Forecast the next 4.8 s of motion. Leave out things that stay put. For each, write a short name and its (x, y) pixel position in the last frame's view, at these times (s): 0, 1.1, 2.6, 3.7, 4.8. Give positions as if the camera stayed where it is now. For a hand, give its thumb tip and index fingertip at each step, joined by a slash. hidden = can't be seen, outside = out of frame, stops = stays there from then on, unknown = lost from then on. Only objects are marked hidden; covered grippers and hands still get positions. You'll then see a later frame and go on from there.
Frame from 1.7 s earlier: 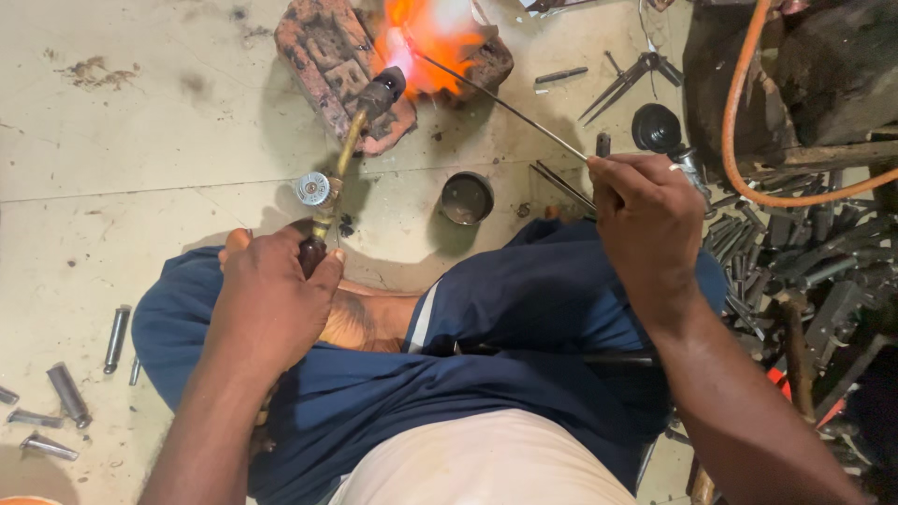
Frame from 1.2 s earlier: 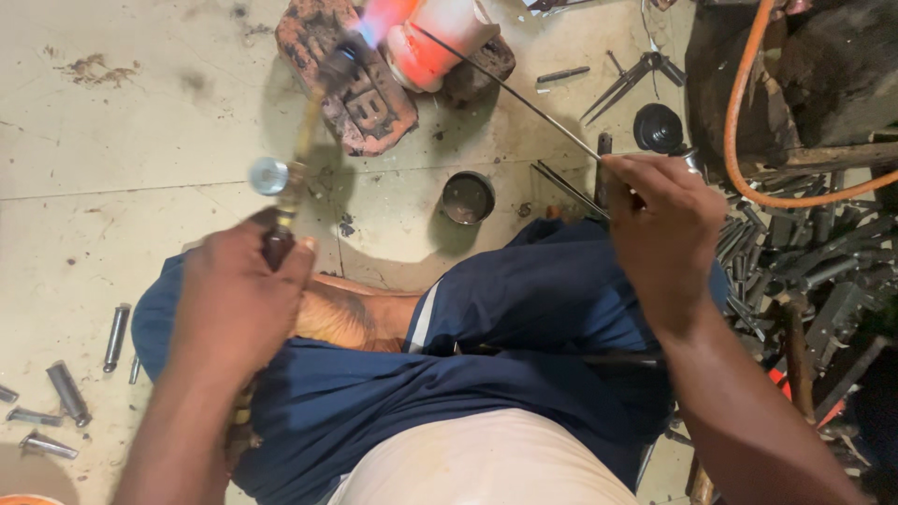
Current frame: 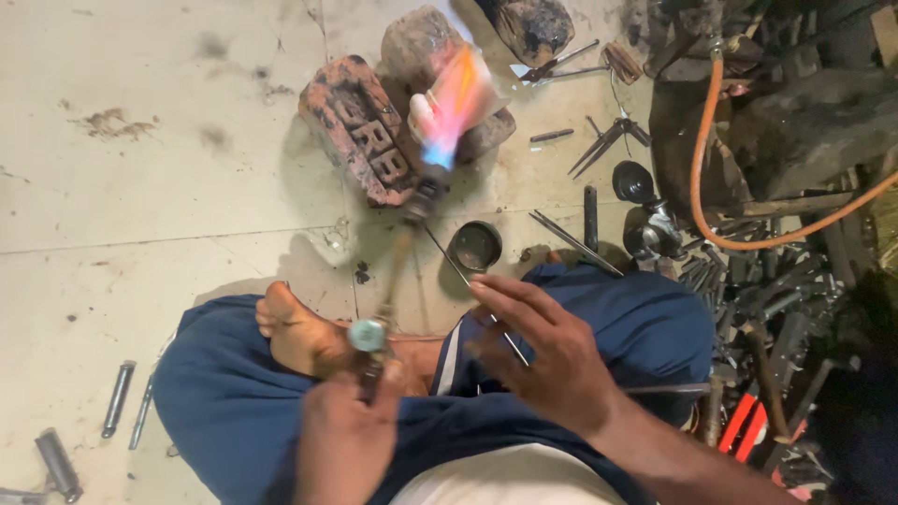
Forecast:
brass gas torch: (389, 302) (267, 278) (273, 284) (283, 281) (369, 256)
metal tweezers: (577, 243) (559, 225) (545, 107) (547, 97) (549, 201)
left hand: (395, 366)/(374, 389) (315, 329)/(297, 301) (315, 334)/(298, 306) (320, 332)/(303, 300) (398, 318)/(389, 287)
right hand: (476, 354)/(477, 299) (554, 257)/(565, 235) (577, 109)/(557, 103) (560, 107)/(557, 92) (559, 214)/(554, 205)

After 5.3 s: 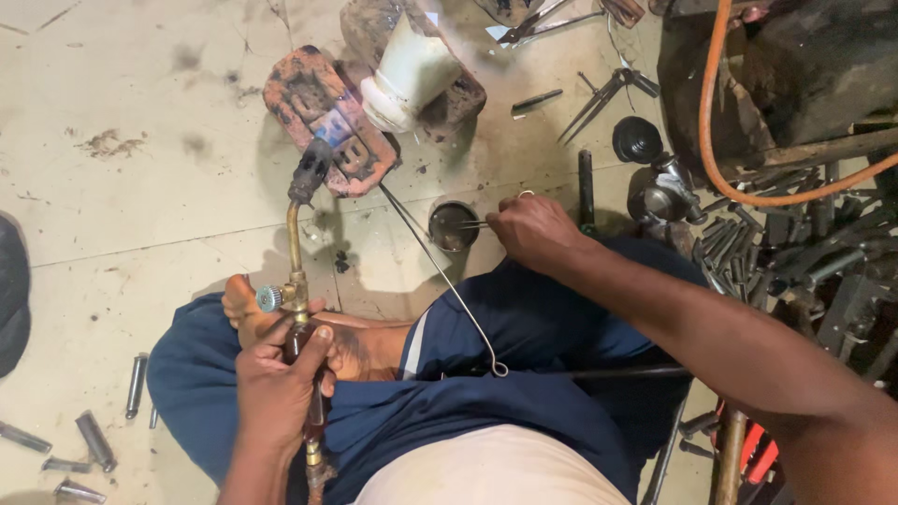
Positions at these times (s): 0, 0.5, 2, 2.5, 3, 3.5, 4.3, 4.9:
brass gas torch: (297, 281) (299, 279) (285, 276) (296, 272) (370, 250) (366, 230) (368, 224) (373, 225)
metal tweezers: (484, 223) (474, 221) (430, 99) (499, 156) (515, 176) (536, 204) stops
left hand: (332, 332)/(326, 304) (332, 330)/(327, 301) (323, 325)/(321, 299) (329, 323)/(326, 298) (388, 298)/(376, 308) (390, 291)/(381, 295) (391, 294)/(377, 306) (391, 302)/(381, 322)
right hand: (501, 229)/(500, 231) (491, 227)/(490, 232) (466, 106)/(459, 111) (515, 168)/(522, 171) (455, 240)/(445, 206) (389, 278)/(371, 228) (373, 261)/(349, 230) (371, 287)/(357, 232)

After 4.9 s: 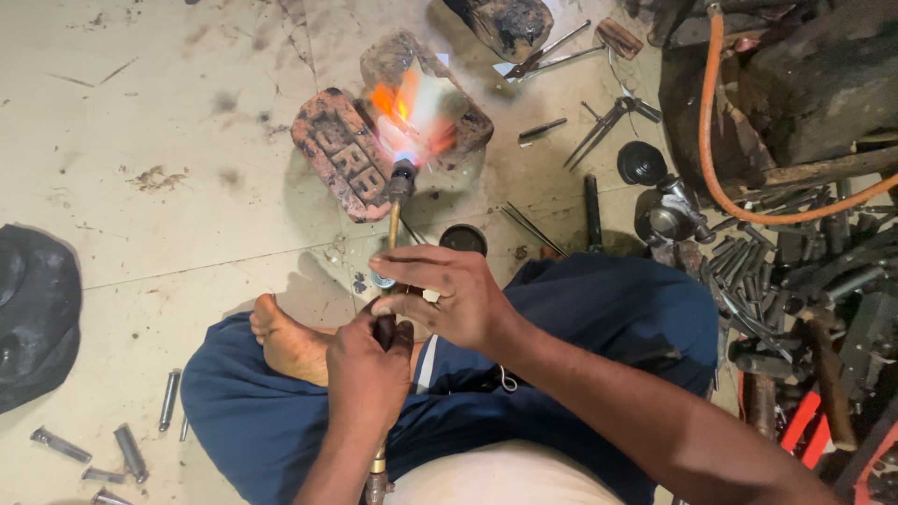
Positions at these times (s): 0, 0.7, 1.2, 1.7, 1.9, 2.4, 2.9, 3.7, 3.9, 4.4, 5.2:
brass gas torch: (390, 252) (385, 265) (379, 276) (379, 269) (374, 273) (377, 273) (377, 275) (280, 263) (287, 268) (335, 271) (374, 256)
metal tweezers: (533, 230) (543, 229) (536, 217) (495, 246) (489, 249) (485, 257) (485, 253) (458, 147) (455, 149) (481, 149) (529, 223)
left hand: (406, 324)/(397, 343) (398, 323)/(385, 341) (395, 331)/(391, 348) (394, 332)/(390, 349) (389, 333)/(386, 350) (391, 333)/(387, 350) (391, 335)/(387, 351) (316, 326)/(307, 295) (321, 328)/(315, 297) (360, 329)/(359, 322) (391, 310)/(379, 316)
right hand: (384, 310)/(371, 260) (570, 245)/(572, 239) (552, 244)/(555, 224) (505, 252)/(506, 252) (502, 256)/(506, 257) (499, 267)/(501, 264) (501, 265)/(502, 265) (481, 172)/(478, 161) (474, 167)/(472, 159) (497, 172)/(502, 166) (492, 315)/(482, 285)

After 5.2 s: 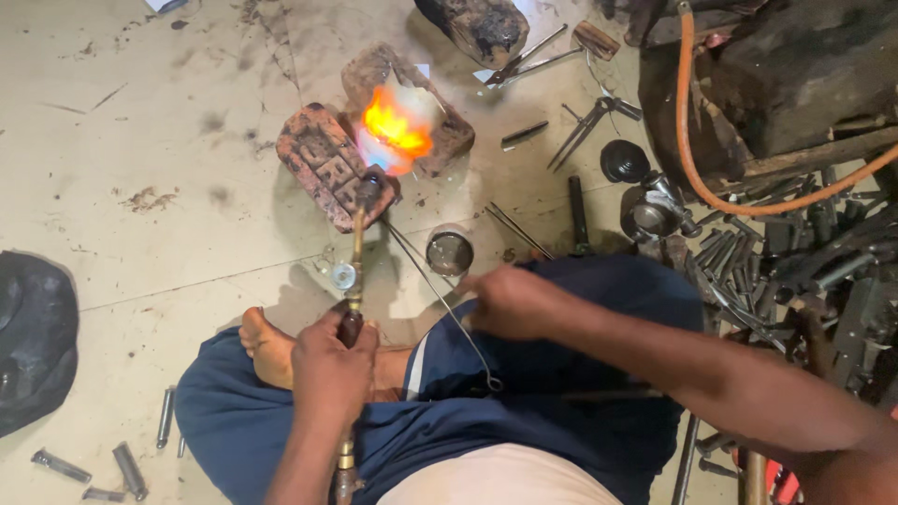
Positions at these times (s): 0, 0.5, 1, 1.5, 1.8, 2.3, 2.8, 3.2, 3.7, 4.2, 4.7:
brass gas torch: (356, 269) (365, 270) (350, 271) (334, 288) stops
thin metal rod with looped end: (443, 302) (447, 296) (574, 181) (503, 151) (489, 167) (485, 162) (481, 170) stops
left hand: (374, 322)/(363, 329) (378, 324)/(369, 334) (367, 327)/(360, 339) (353, 348)/(350, 358) (354, 345)/(351, 359) (349, 344)/(347, 356) (352, 345)/(351, 350) (353, 346)/(352, 348) (356, 346)/(354, 358) (353, 350)/(351, 361) (353, 351)/(349, 366)
right hand: (478, 323)/(469, 294) (469, 321)/(448, 282) (633, 207)/(615, 187) (574, 179)/(576, 173) (566, 186)/(561, 180) (557, 179)/(561, 180) (553, 188)/(551, 182) stops

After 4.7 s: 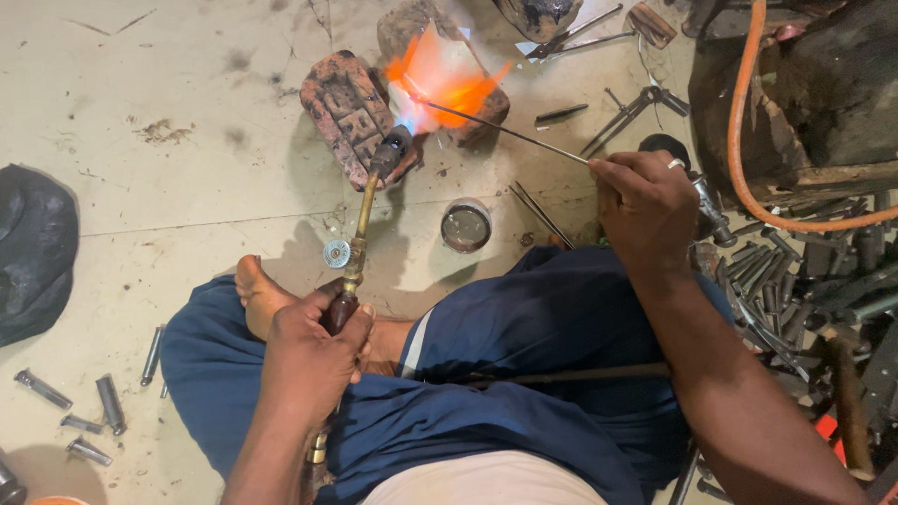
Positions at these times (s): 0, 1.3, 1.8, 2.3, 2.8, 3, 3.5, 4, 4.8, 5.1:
brass gas torch: (358, 245) (362, 248) (359, 248) (337, 247) (353, 249) (350, 243) (349, 241) (346, 242) (358, 236) (358, 233)
left hand: (370, 310)/(364, 324) (373, 312)/(369, 328) (370, 312)/(366, 327) (352, 308)/(354, 314) (358, 312)/(352, 322) (357, 309)/(353, 316) (356, 306)/(348, 323) (354, 302)/(349, 310) (363, 298)/(359, 308) (364, 297)/(355, 306)

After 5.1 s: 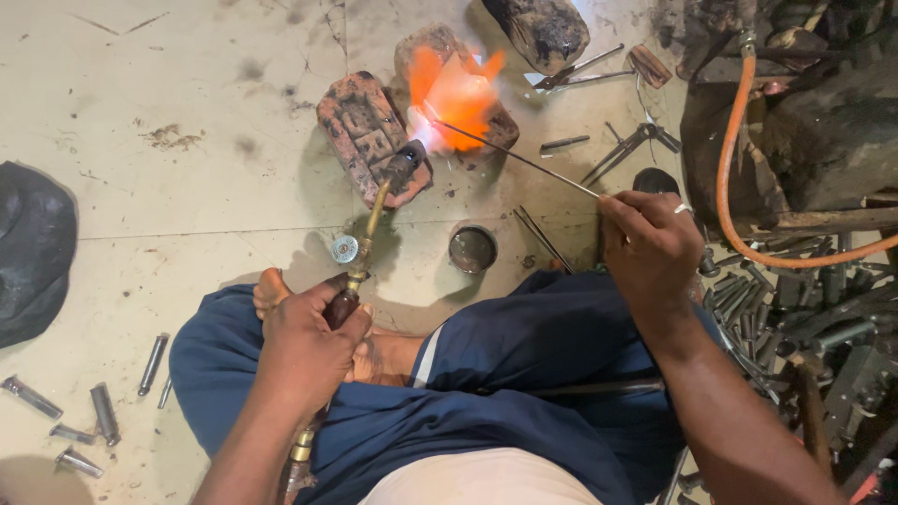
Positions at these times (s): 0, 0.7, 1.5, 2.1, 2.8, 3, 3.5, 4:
brass gas torch: (365, 245) (360, 250) (365, 250) (366, 253) (378, 259) (376, 260) (373, 263) (369, 263)
left hand: (369, 310)/(359, 319) (366, 313)/(361, 325) (369, 314)/(362, 327) (369, 320)/(364, 327) (379, 325)/(371, 335) (379, 324)/(371, 333) (377, 325)/(371, 334) (375, 327)/(366, 342)

